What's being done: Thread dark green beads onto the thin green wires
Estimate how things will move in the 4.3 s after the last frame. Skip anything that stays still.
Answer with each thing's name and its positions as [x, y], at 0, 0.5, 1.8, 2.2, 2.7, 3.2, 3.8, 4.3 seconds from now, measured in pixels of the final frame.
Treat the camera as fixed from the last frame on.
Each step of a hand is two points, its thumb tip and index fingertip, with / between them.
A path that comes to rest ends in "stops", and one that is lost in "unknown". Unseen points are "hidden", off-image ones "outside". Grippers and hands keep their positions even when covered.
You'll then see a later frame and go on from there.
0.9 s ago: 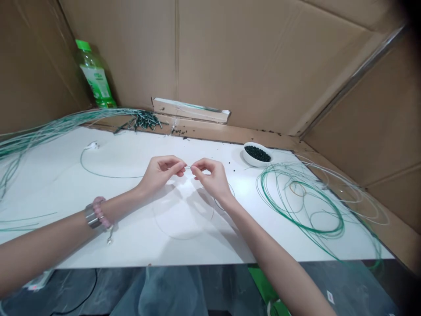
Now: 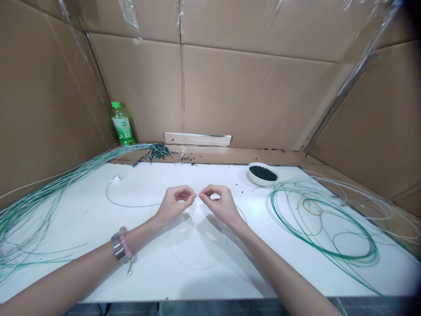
thin green wire with dark beads: [198, 196] [197, 195] [218, 201] [212, 194] [215, 193] [218, 200] [213, 212] [209, 218]
left hand: [197, 196]/[194, 201] [197, 195]/[195, 199] [216, 213]/[212, 220] [207, 204]/[192, 212] [207, 204]/[199, 217] [212, 209]/[211, 219] [203, 193]/[207, 197] [202, 193]/[200, 196]
right hand: [202, 195]/[199, 200] [199, 196]/[196, 201] [226, 175]/[226, 179] [226, 175]/[227, 178] [230, 173]/[230, 174] [225, 175]/[227, 179] [210, 182]/[212, 187] [198, 193]/[201, 199]

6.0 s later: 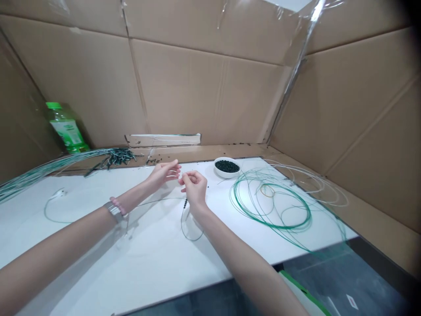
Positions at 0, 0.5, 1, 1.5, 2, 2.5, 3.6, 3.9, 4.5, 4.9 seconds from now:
thin green wire with dark beads: [185, 205] [186, 208] [187, 206] [172, 201] [170, 206] [168, 205] [168, 220] [167, 223] [173, 227] [172, 226]
right hand: [183, 175]/[183, 178] [179, 172]/[180, 174] [179, 172]/[180, 175] [158, 196]/[160, 199] [156, 202]/[157, 203] [157, 201]/[156, 203] [152, 198]/[154, 201] [154, 200]/[154, 203] [160, 200]/[156, 204] [155, 201]/[155, 204]

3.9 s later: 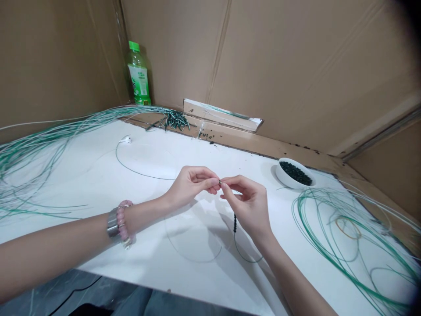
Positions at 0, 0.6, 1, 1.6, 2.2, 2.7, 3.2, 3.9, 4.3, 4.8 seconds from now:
thin green wire with dark beads: [235, 221] [237, 227] [235, 225] [235, 216] [248, 216] [260, 230] [257, 225] [239, 198] stops
left hand: [222, 182]/[220, 185] [218, 187]/[219, 188] [217, 183]/[217, 189] [218, 181]/[216, 186] [245, 158]/[239, 161] unknown
right hand: [221, 186]/[220, 188] [225, 188]/[218, 190] [219, 186]/[217, 189] [222, 182]/[219, 185] [246, 171]/[241, 174] [250, 173]/[249, 174] [251, 174]/[248, 177] [226, 188]/[227, 191] stops

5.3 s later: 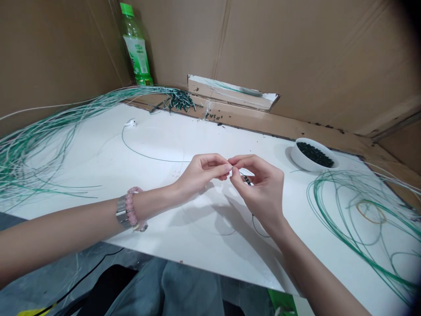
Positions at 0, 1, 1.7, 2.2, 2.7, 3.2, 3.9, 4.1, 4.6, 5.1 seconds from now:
thin green wire with dark beads: [248, 181] [247, 203] [248, 208] [249, 210] [246, 184] [247, 184] [248, 202] [244, 198] [240, 192] [243, 192]
left hand: [234, 167]/[233, 171] [234, 162]/[230, 163] [235, 166]/[231, 166] [236, 167]/[232, 167] [231, 169]/[232, 169] [231, 170]/[231, 170] [229, 165]/[226, 168] [229, 166]/[224, 168] [225, 158]/[222, 162] [233, 165]/[228, 167]
right hand: [232, 171]/[233, 173] [235, 163]/[235, 168] [233, 168]/[233, 171] [233, 169]/[232, 171] [238, 172]/[231, 175] [236, 171]/[230, 176] [230, 167]/[227, 169] stops

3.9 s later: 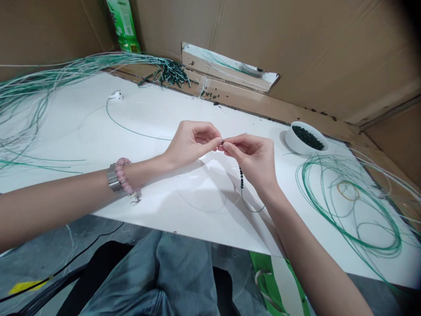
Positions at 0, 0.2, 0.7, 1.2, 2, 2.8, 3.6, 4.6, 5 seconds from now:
thin green wire with dark beads: [241, 178] [238, 175] [234, 169] [237, 168] [240, 169] [245, 179] [237, 169] [233, 166] [241, 172]
left hand: [225, 142]/[221, 146] [224, 144]/[219, 146] [220, 135]/[217, 139] [228, 142]/[223, 144] [225, 138]/[220, 142] [228, 140]/[223, 143] [220, 134]/[215, 137] [219, 133]/[215, 136] [223, 137]/[218, 140]

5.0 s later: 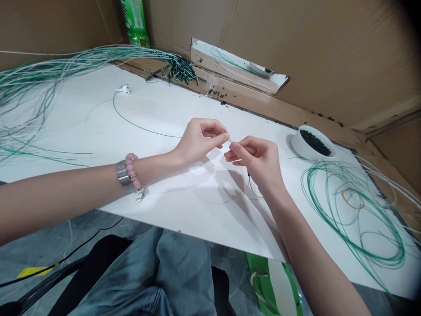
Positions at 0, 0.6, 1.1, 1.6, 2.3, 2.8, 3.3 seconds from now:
thin green wire with dark beads: [249, 174] [244, 167] [240, 159] [240, 160] [238, 157] [238, 160] [228, 159]
left hand: [232, 137]/[227, 140] [233, 137]/[230, 139] [235, 136]/[230, 142] [240, 147]/[243, 149] [237, 120]/[237, 143] [242, 132]/[239, 148] [242, 131]/[242, 148]
right hand: [231, 142]/[229, 152] [233, 140]/[230, 146] [243, 135]/[237, 140] [248, 136]/[239, 135] [246, 133]/[240, 133] [240, 135]/[236, 135] [242, 132]/[232, 137]

